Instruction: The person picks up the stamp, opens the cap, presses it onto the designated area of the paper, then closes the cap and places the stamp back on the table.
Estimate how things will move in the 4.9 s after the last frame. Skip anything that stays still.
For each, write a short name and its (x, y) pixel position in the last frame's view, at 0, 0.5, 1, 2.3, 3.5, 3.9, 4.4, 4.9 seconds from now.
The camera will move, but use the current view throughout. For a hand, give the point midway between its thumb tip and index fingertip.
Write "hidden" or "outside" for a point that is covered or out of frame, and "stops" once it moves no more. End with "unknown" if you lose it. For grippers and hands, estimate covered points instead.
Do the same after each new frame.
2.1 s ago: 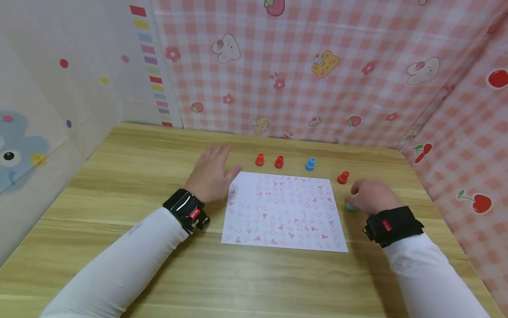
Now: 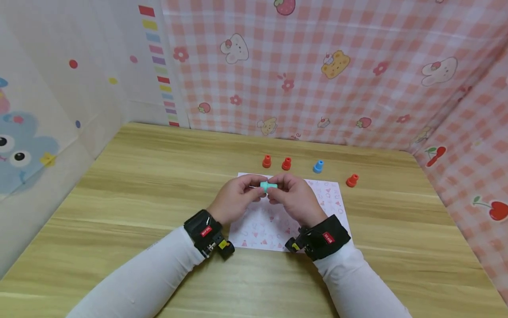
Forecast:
mint green stamp: (270, 186) (269, 186) (268, 187) (267, 188) (272, 174) (270, 165) (259, 166) (256, 175)
mint green stamp cap: (263, 185) (262, 185) (260, 186) (260, 187) (239, 169) stops
left hand: (265, 183) (262, 184) (261, 184) (261, 187) (241, 170) stops
right hand: (265, 185) (265, 186) (265, 187) (265, 188) (269, 172) (267, 164) (256, 164) (253, 171)

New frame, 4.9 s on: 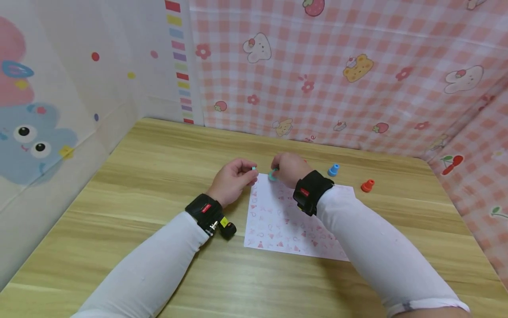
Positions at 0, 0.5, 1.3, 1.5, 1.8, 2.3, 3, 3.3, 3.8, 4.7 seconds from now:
mint green stamp: (272, 176) (273, 178) (271, 179) (272, 179) (272, 177) (284, 165) (285, 176) (281, 180) (278, 180) (277, 181)
mint green stamp cap: (254, 169) (254, 168) (255, 169) (255, 169) (255, 169) (257, 170) (267, 175) (268, 176) (270, 178) (271, 180)
left hand: (256, 169) (256, 169) (256, 169) (256, 169) (257, 169) (259, 170) (267, 176) (268, 176) (270, 178) (272, 179)
right hand: (269, 172) (270, 175) (269, 174) (270, 175) (269, 174) (284, 163) (285, 174) (281, 177) (279, 179) (277, 180)

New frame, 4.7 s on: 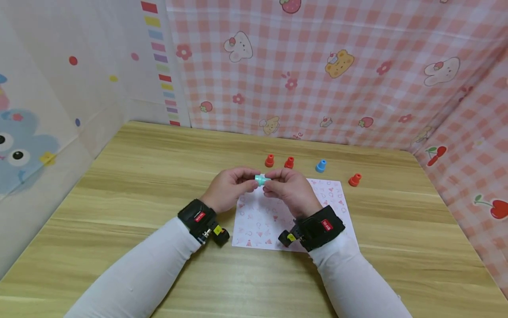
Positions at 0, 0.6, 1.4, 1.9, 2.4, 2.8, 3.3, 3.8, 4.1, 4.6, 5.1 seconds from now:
mint green stamp: (263, 179) (263, 180) (264, 181) (273, 180) (317, 184) (346, 188) (366, 195) stops
mint green stamp cap: (257, 178) (257, 178) (258, 179) (268, 181) (315, 185) (343, 189) (364, 196) (366, 202) stops
left hand: (258, 178) (258, 178) (259, 178) (260, 174) (249, 169) (236, 168) (226, 167) (222, 164) (220, 164) unknown
right hand: (263, 179) (263, 179) (263, 180) (273, 178) (314, 178) (342, 181) (359, 187) (360, 192) (359, 193) (356, 192) (354, 179)

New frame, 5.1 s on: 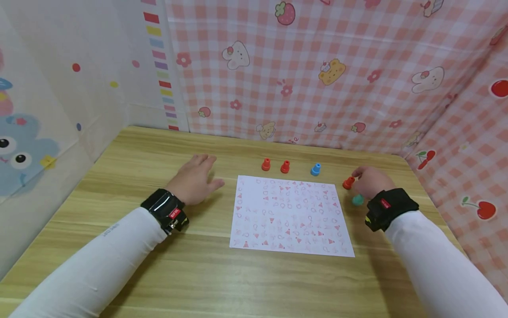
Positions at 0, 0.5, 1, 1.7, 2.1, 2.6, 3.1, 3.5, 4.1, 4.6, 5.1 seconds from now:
red stamp: (348, 183) (347, 183) (346, 184) (346, 184) (343, 179) (329, 176) (307, 179) (293, 180) (276, 185) (271, 188) (271, 188)
red stamp cap: (347, 185) (346, 186) (346, 186) (346, 186) (342, 181) (326, 177) (305, 180) (290, 181) (272, 185) (265, 188) (266, 188)
right hand: (348, 182) (343, 178) (342, 179) (341, 179) (341, 175) (326, 172) (306, 175) (292, 177) (277, 181) (270, 186) (267, 188)

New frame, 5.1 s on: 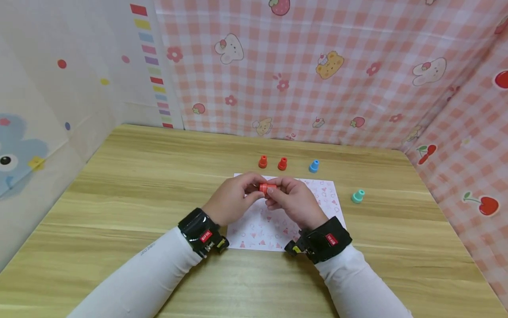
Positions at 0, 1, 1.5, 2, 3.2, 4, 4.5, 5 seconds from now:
red stamp: (268, 187) (267, 188) (267, 188) (267, 188) (269, 188) (273, 185) (268, 176) (259, 175)
red stamp cap: (262, 187) (261, 188) (261, 188) (260, 188) (260, 187) (246, 183) (238, 178) (237, 176)
left hand: (265, 188) (262, 188) (262, 188) (262, 188) (261, 188) (248, 183) (240, 179) (239, 177)
right hand: (263, 187) (263, 188) (263, 188) (263, 188) (264, 187) (270, 183) (266, 173) (254, 173)

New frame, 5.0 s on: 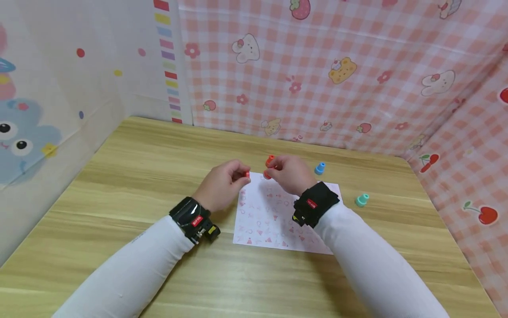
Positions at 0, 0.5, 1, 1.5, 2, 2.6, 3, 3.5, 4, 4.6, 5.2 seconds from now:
red stamp: (268, 174) (262, 180) (262, 181) (262, 182) (261, 182) (261, 182) (268, 175) (276, 173) (272, 181) (267, 186) (267, 187)
red stamp cap: (248, 174) (247, 174) (247, 174) (247, 174) (248, 174) (248, 175) (247, 175) (249, 175) (255, 179) (259, 185) (260, 186)
left hand: (249, 175) (248, 174) (249, 174) (249, 175) (250, 175) (250, 176) (249, 176) (251, 177) (257, 180) (261, 185) (261, 186)
right hand: (264, 172) (258, 178) (258, 179) (258, 180) (258, 180) (257, 180) (263, 173) (275, 170) (272, 180) (267, 186) (266, 187)

